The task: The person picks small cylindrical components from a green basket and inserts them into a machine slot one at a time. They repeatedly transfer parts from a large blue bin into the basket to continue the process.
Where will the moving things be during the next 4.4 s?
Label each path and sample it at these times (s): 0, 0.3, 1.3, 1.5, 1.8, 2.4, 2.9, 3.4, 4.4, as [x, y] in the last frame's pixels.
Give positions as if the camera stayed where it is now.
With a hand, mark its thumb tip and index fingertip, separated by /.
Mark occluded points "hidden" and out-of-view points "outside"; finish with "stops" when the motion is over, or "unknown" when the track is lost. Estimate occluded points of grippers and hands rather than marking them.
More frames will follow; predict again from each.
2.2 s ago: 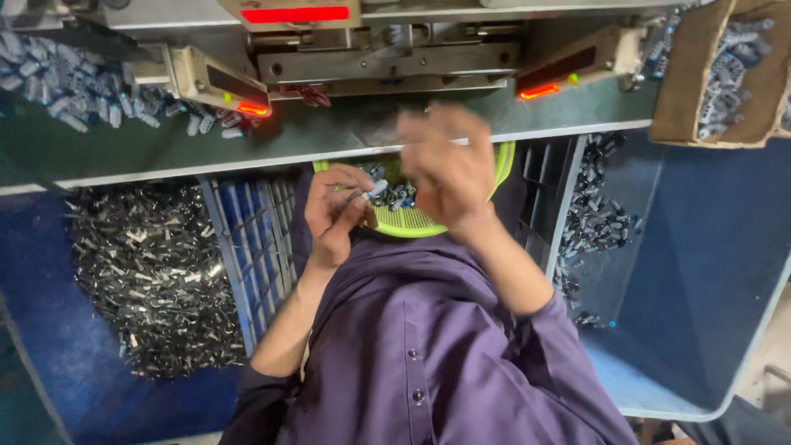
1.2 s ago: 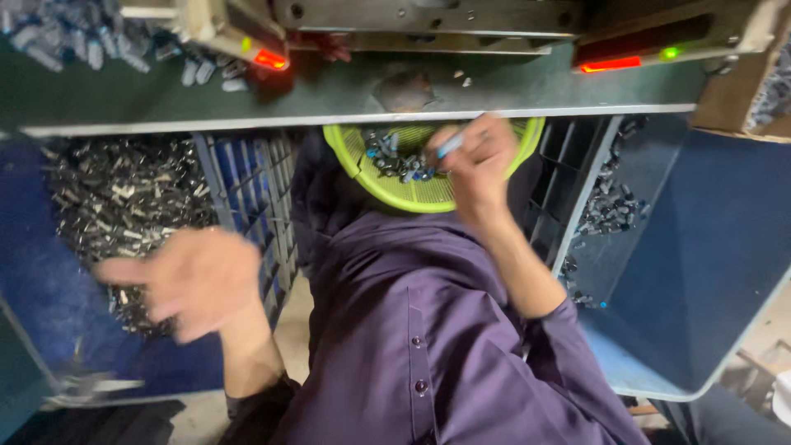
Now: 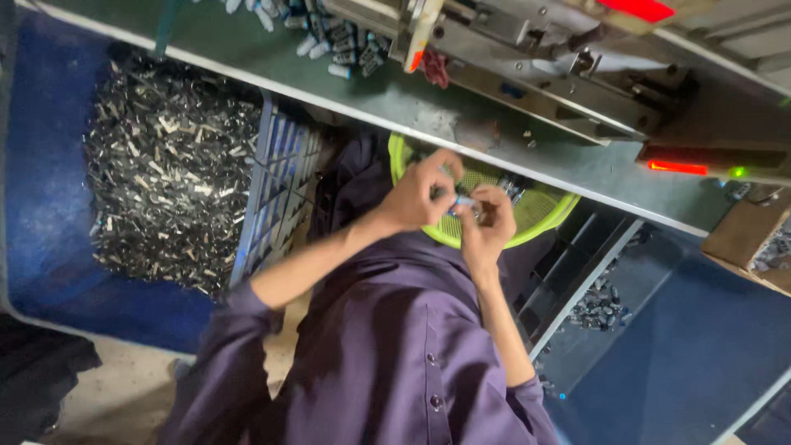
small grey-blue cylindrical component: [463, 201] [472, 200] [457, 215] [454, 214] [441, 216] [434, 210] [437, 219] [473, 221] hidden
left hand: [452, 197]/[449, 197] [458, 197]/[458, 193] [455, 223]/[431, 218] [453, 221]/[428, 215] [437, 222]/[419, 217] [419, 209]/[414, 200] [433, 221]/[433, 212] [446, 228]/[446, 224] [431, 201]/[424, 201]
right hand: [458, 206]/[474, 198] [462, 200]/[486, 192] [456, 217]/[472, 220] [451, 214]/[465, 217] [437, 218]/[450, 212] [436, 183]/[441, 175] [446, 229]/[454, 218] [466, 225]/[485, 223] [515, 105]/[531, 68]

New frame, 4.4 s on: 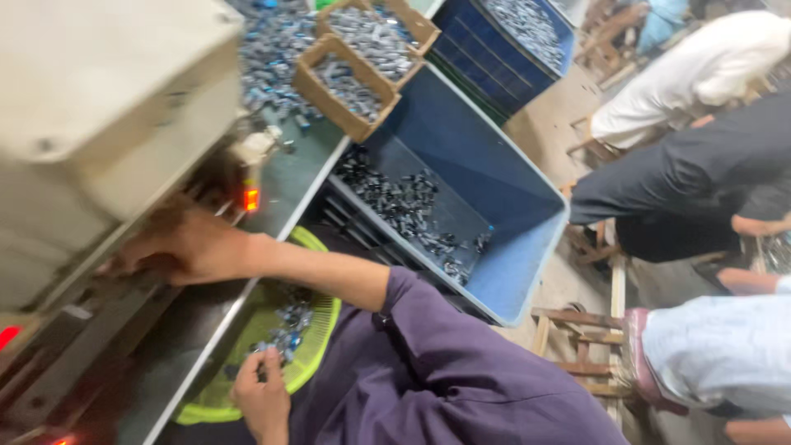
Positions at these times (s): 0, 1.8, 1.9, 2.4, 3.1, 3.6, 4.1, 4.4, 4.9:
left hand: [271, 351]/[271, 357] outside outside outside [264, 287]/[257, 282] [264, 334]/[260, 330] [275, 341]/[263, 332] [290, 342]/[274, 329] [279, 352]/[270, 353]
right hand: [172, 281]/[131, 272] [211, 293]/[208, 297] [166, 262]/[153, 266] [136, 253]/[98, 254] [313, 293]/[307, 298] [284, 335]/[260, 317] [292, 325]/[272, 318] [290, 332]/[282, 326] [291, 346]/[283, 336]

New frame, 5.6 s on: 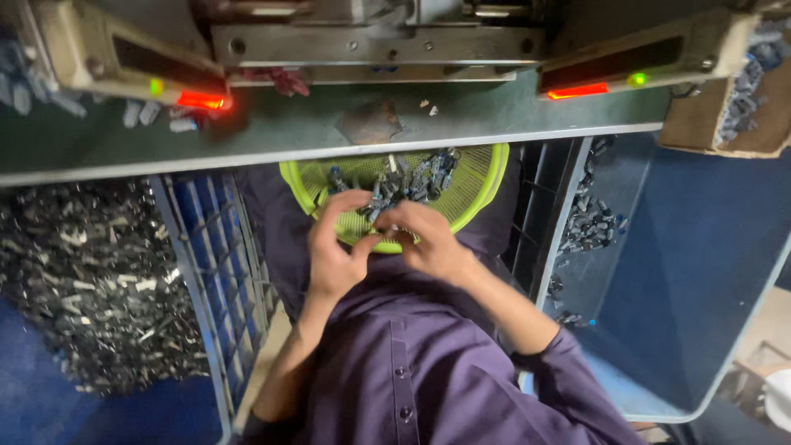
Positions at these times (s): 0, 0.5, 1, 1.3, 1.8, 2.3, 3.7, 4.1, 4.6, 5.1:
small grey-blue cylindrical component: [399, 216] [410, 214] [450, 131] [400, 7] [395, 2] hidden hidden hidden hidden hidden
small grey-blue cylindrical component: hidden hidden hidden hidden [380, 223] [395, 216] outside hidden hidden hidden
small grey-blue cylindrical component: hidden hidden hidden hidden hidden hidden hidden hidden [400, 207] [429, 193]
left hand: [379, 234]/[367, 212] [398, 224]/[393, 211] [352, 220]/[356, 212] [342, 231]/[363, 243] [367, 223]/[371, 226] [380, 221]/[375, 213] [426, 180]/[430, 160] [404, 191]/[404, 183] [383, 214]/[375, 204] [373, 255]/[374, 262]
right hand: [404, 225]/[389, 211] [410, 212]/[441, 192] [442, 128]/[471, 121] [435, 12]/outside [434, 168]/[412, 162] [396, 217]/[403, 205] [485, 165]/[488, 163] [432, 206]/[442, 181] [405, 207]/[410, 199] [427, 193]/[439, 186]

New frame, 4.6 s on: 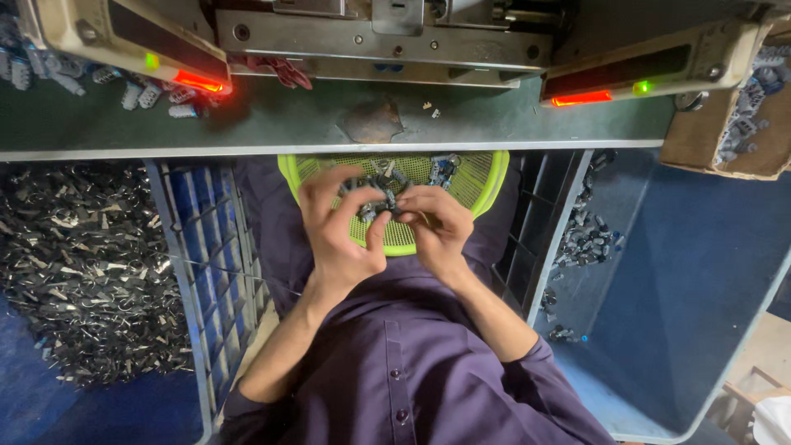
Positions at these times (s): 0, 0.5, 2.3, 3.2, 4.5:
small grey-blue cylindrical component: [395, 209] [426, 197] hidden hidden hidden
left hand: [378, 215]/[370, 204] [365, 255]/[365, 262] [403, 216]/[395, 208] [394, 213]/[405, 206] [358, 226]/[354, 214]
right hand: [401, 209]/[406, 202] [424, 197]/[437, 191] unknown

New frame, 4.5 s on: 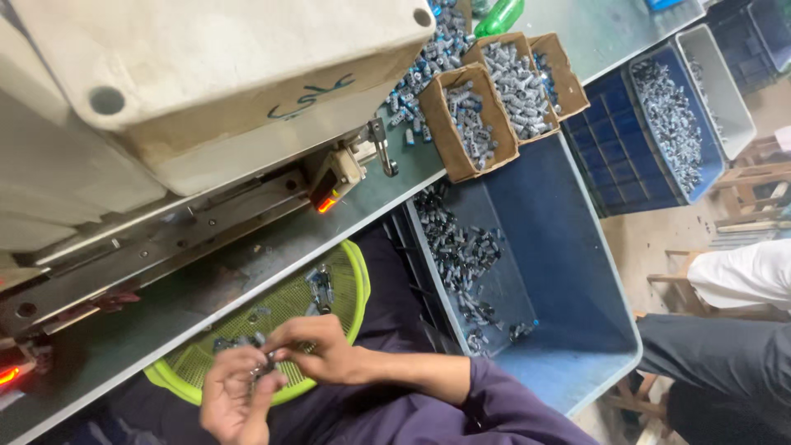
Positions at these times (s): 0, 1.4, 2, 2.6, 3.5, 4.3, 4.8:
small grey-blue cylindrical component: hidden [333, 262] [312, 278] [176, 195] hidden hidden hidden
small grey-blue cylindrical component: hidden hidden hidden [288, 339] [275, 330] [289, 254] [180, 193]
left hand: [262, 375]/[252, 367] [275, 341]/[267, 331] [323, 301]/[315, 300] [288, 354]/[284, 338] [250, 359]/[244, 359] [245, 374]/[235, 367] [227, 393]/[241, 389]
right hand: [270, 359]/[260, 351] [327, 263]/[348, 248] [310, 274]/[329, 264] [194, 182]/[186, 188] [285, 324]/[290, 305] [284, 252]/[300, 237] [190, 179]/[183, 181]

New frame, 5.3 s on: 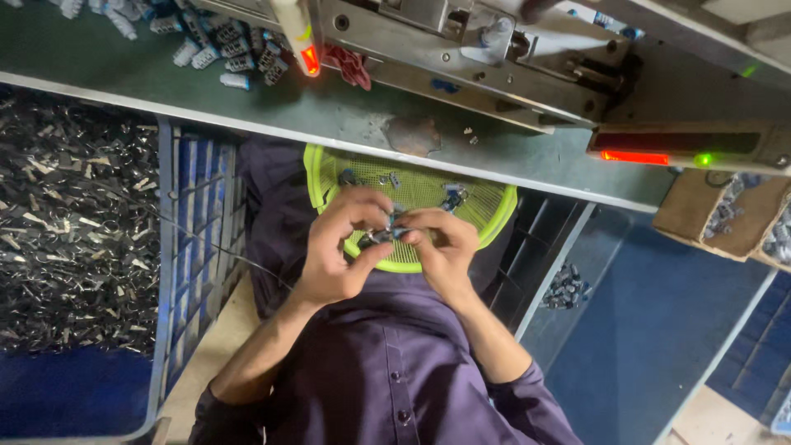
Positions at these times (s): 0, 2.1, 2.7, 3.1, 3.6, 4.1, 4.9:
small grey-blue cylindrical component: hidden hidden [436, 232] [440, 230] [481, 181] hidden hidden
left hand: [384, 239]/[377, 223] [442, 241]/[447, 231] [430, 238]/[428, 226] [433, 241]/[428, 235] [381, 232]/[390, 245] [381, 232]/[381, 247] [392, 234]/[388, 226]
right hand: [400, 226]/[402, 217] [485, 113]/[478, 108] [448, 235]/[457, 232] [438, 230]/[460, 221] [474, 181]/[508, 186] [511, 70]/[509, 81] [399, 234]/[423, 218]

